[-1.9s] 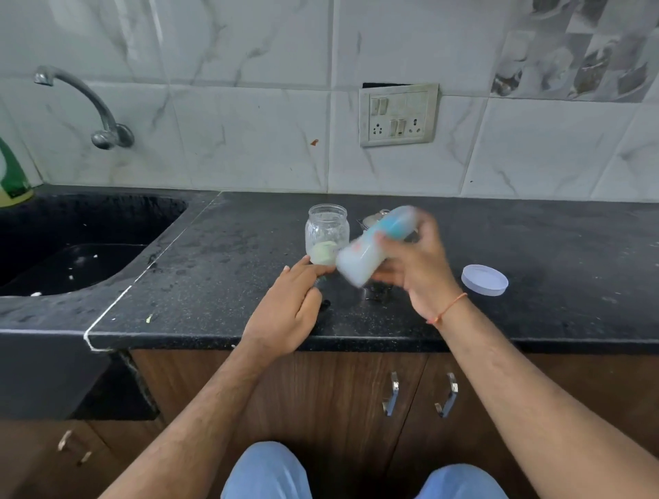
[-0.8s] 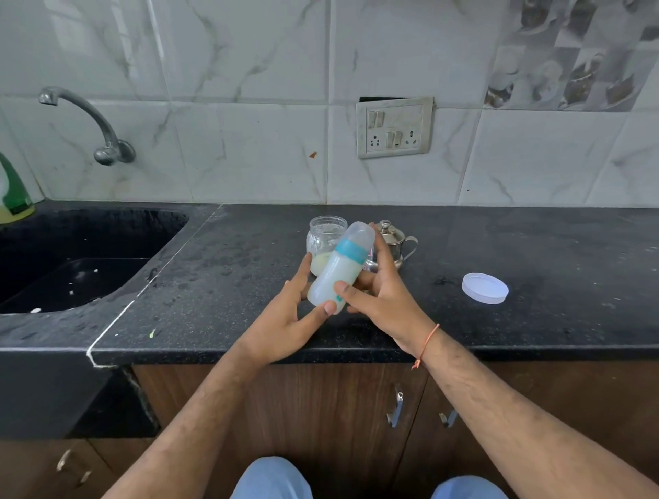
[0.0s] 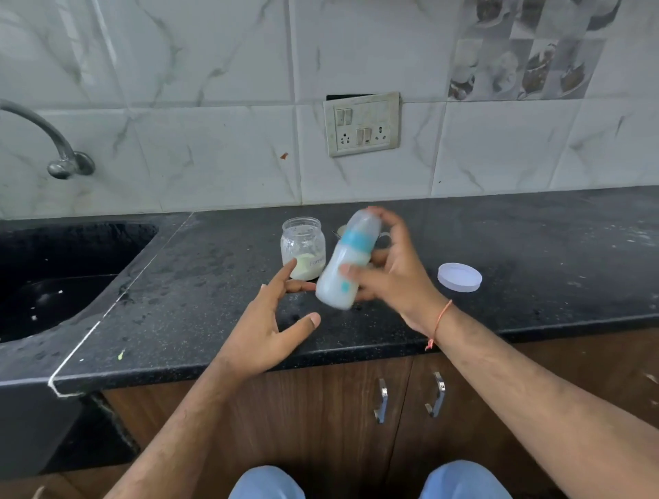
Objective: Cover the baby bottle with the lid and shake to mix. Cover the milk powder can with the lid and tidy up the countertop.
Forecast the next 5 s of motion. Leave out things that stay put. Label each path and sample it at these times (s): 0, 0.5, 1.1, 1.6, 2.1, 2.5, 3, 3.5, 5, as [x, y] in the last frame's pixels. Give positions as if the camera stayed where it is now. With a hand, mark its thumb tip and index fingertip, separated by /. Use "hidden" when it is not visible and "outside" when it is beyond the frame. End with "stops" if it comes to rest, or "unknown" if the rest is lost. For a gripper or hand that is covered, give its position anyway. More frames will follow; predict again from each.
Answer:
baby bottle with blue collar: [348, 259] [377, 234] [347, 273] [418, 257] [413, 240] stops
clear milk powder jar: [303, 248] [303, 248] [303, 248] [303, 248] [303, 248] [303, 248] [303, 248] [305, 247] [305, 280]
pale lavender jar lid: [459, 277] [459, 277] [459, 277] [459, 277] [459, 277] [459, 277] [459, 277] [457, 282] [292, 250]
left hand: [314, 312]/[294, 255] [318, 315]/[298, 256] [317, 313]/[296, 263] [316, 312]/[299, 263] [316, 312]/[302, 267] [316, 312]/[303, 266] [307, 298]/[291, 263] [333, 259]/[281, 234] [324, 293]/[296, 268]
right hand: [347, 258]/[376, 210] [361, 250]/[394, 215] [342, 278]/[360, 225] [409, 271]/[426, 234] [411, 255]/[417, 224] [410, 256]/[414, 226] [438, 289]/[439, 252] [450, 296]/[433, 261] [309, 264]/[268, 244]

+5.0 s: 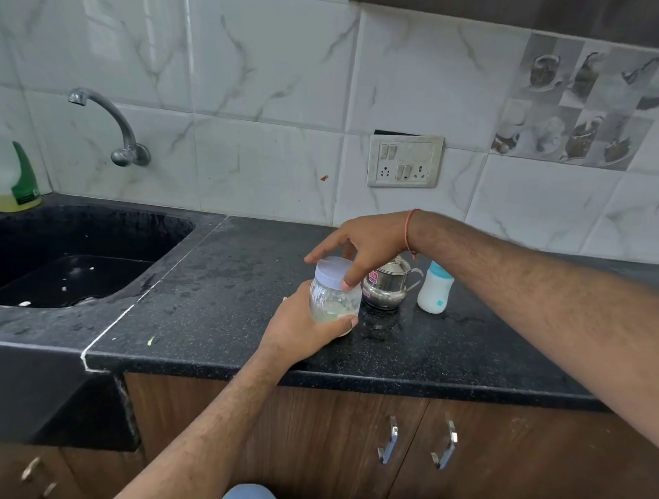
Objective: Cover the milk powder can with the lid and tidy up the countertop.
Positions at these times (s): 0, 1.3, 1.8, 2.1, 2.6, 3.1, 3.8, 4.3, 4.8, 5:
clear milk powder jar: [335, 301] [335, 301] [335, 301] [335, 302] [337, 302] [336, 303] [329, 291] [328, 273] stops
pale lavender jar lid: [336, 272] [337, 271] [337, 272] [338, 275] [340, 274] [340, 274] [332, 265] [332, 251] stops
left hand: [352, 318]/[326, 288] [353, 317]/[326, 287] [355, 317]/[329, 289] [352, 316]/[329, 289] [355, 316]/[330, 288] [359, 321]/[328, 294] [339, 315]/[316, 277] [337, 296]/[316, 266] stops
right hand: [344, 287]/[308, 261] [319, 283]/[326, 256] [340, 289]/[316, 259] [339, 288]/[319, 260] [338, 291]/[332, 257] [336, 289]/[342, 255] [335, 301]/[345, 275] [335, 284]/[345, 270] [373, 265]/[391, 243] [373, 270]/[397, 268]

